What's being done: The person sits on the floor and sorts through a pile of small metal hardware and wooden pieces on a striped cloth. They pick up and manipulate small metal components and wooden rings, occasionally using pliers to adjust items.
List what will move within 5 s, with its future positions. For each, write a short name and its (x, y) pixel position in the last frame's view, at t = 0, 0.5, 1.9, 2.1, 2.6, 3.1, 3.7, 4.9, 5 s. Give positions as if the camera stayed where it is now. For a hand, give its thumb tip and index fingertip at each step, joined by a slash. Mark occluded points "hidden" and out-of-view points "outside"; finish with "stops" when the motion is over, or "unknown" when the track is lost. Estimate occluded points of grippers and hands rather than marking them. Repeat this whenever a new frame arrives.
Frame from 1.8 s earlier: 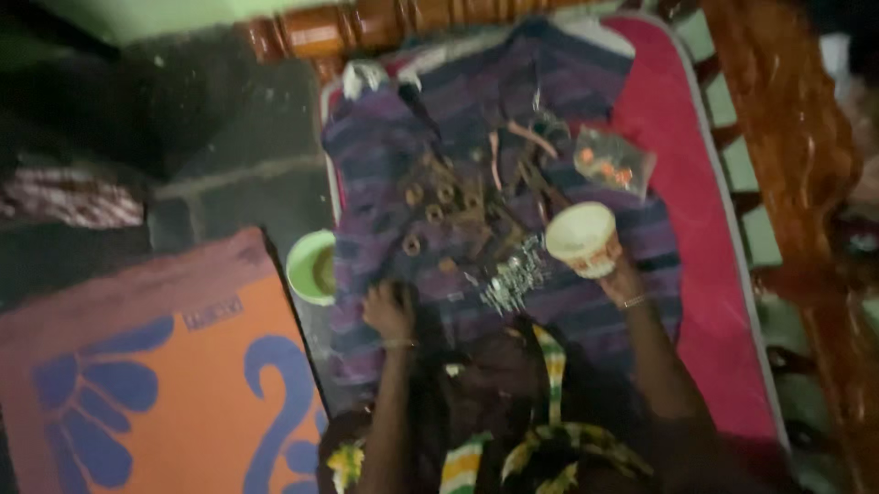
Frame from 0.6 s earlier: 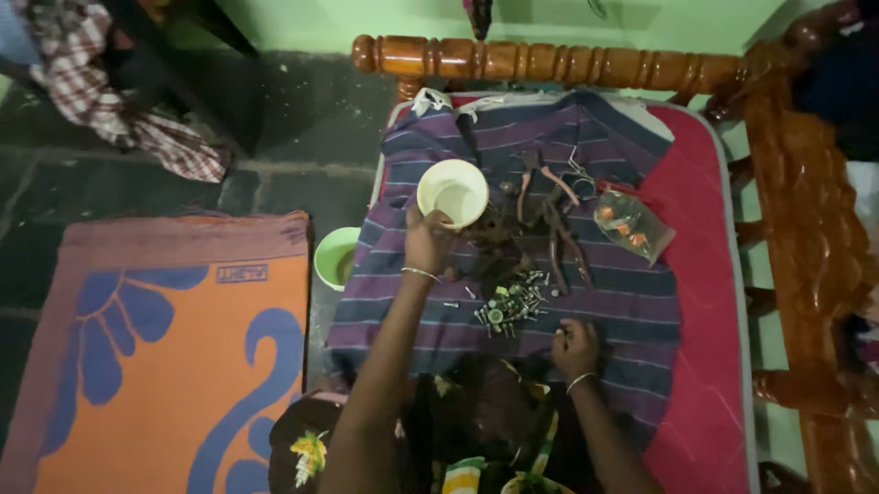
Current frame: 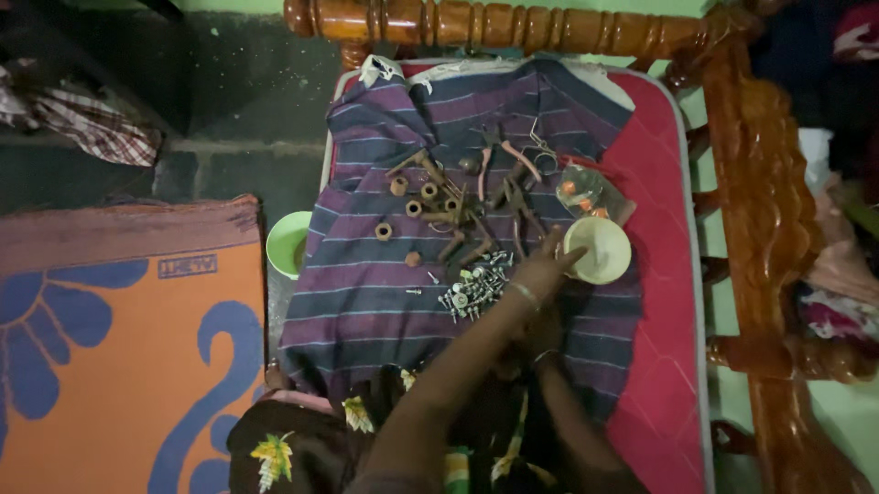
pile of small silver screws: (475, 287) (475, 287) (472, 296) (476, 299) (469, 302) (465, 305) (475, 301) (456, 297) (458, 299)
left hand: (562, 270)/(579, 252) (457, 325)/(458, 297) (448, 296)/(463, 270) (446, 291)/(459, 270) (427, 310)/(440, 279) (431, 312)/(434, 290) (435, 312)/(448, 292) (430, 307)/(427, 278) (432, 308)/(426, 278)
right hand: (513, 316)/(524, 294) (534, 271)/(535, 267) (478, 297)/(481, 279) (487, 281)/(492, 270) (490, 279)/(490, 261) (495, 320)/(486, 303) (502, 271)/(495, 257) (470, 308)/(463, 281) (478, 317)/(469, 284)

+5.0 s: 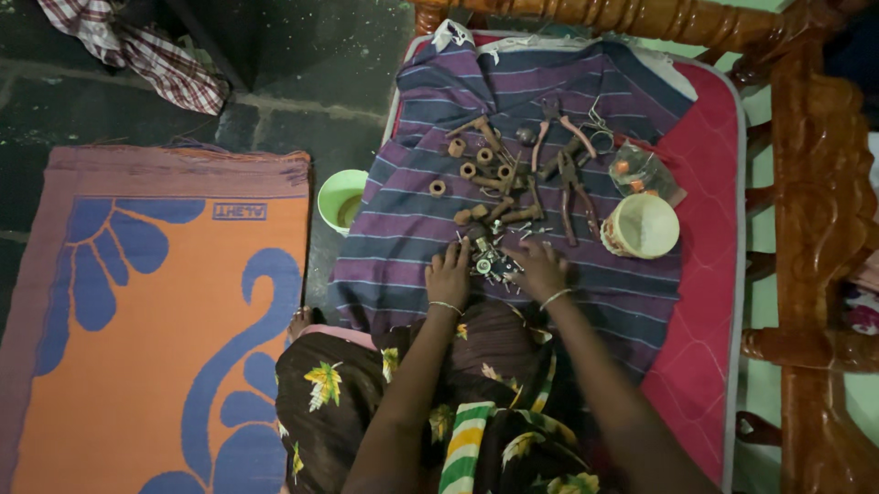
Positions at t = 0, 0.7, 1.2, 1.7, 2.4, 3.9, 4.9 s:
left hand: (466, 268)/(464, 239) (464, 270)/(467, 256) (455, 268)/(462, 249) (452, 274)/(447, 260) (478, 327)/(464, 317) (504, 326)/(496, 309) (474, 266)/(471, 252)
right hand: (509, 282)/(503, 250) (517, 260)/(509, 252) (551, 251)/(546, 241) (583, 300)/(584, 282) (596, 419)/(600, 392) (604, 404)/(601, 384) (604, 272)/(602, 266)

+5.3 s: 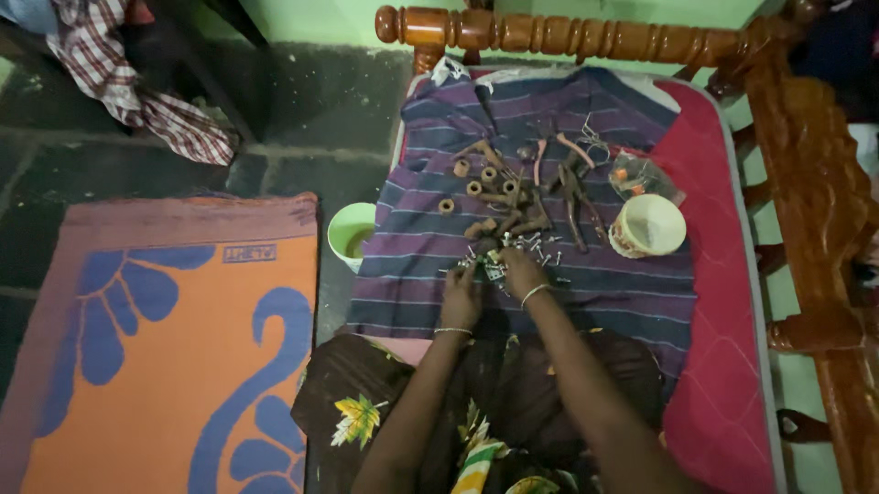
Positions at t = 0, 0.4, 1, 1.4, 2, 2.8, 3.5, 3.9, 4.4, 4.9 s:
slotted silver metal bracket: (494, 270) (494, 270) (504, 269) (509, 269) (516, 269) (542, 243) stops
left hand: (478, 286)/(475, 263) (476, 289)/(474, 261) (484, 292)/(484, 265) (491, 291)/(493, 277) (495, 291)/(485, 292) (490, 287)/(482, 283) stops
right hand: (509, 268)/(501, 261) (519, 257)/(517, 249) (515, 268)/(519, 266) (502, 283)/(503, 280) (532, 262)/(529, 263) (492, 285)/(493, 281) stops

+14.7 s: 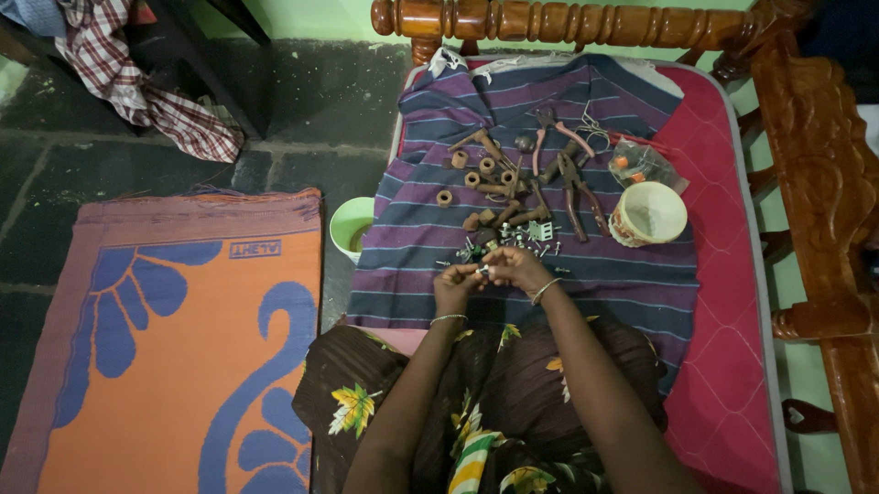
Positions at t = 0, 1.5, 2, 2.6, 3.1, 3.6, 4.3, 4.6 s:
right hand: (490, 270)/(485, 261) (495, 255)/(486, 264) (499, 251)/(489, 270) (499, 249)/(491, 272) (499, 247)/(492, 270) (500, 245)/(485, 266) (488, 273)/(485, 272) (486, 273)/(486, 274)

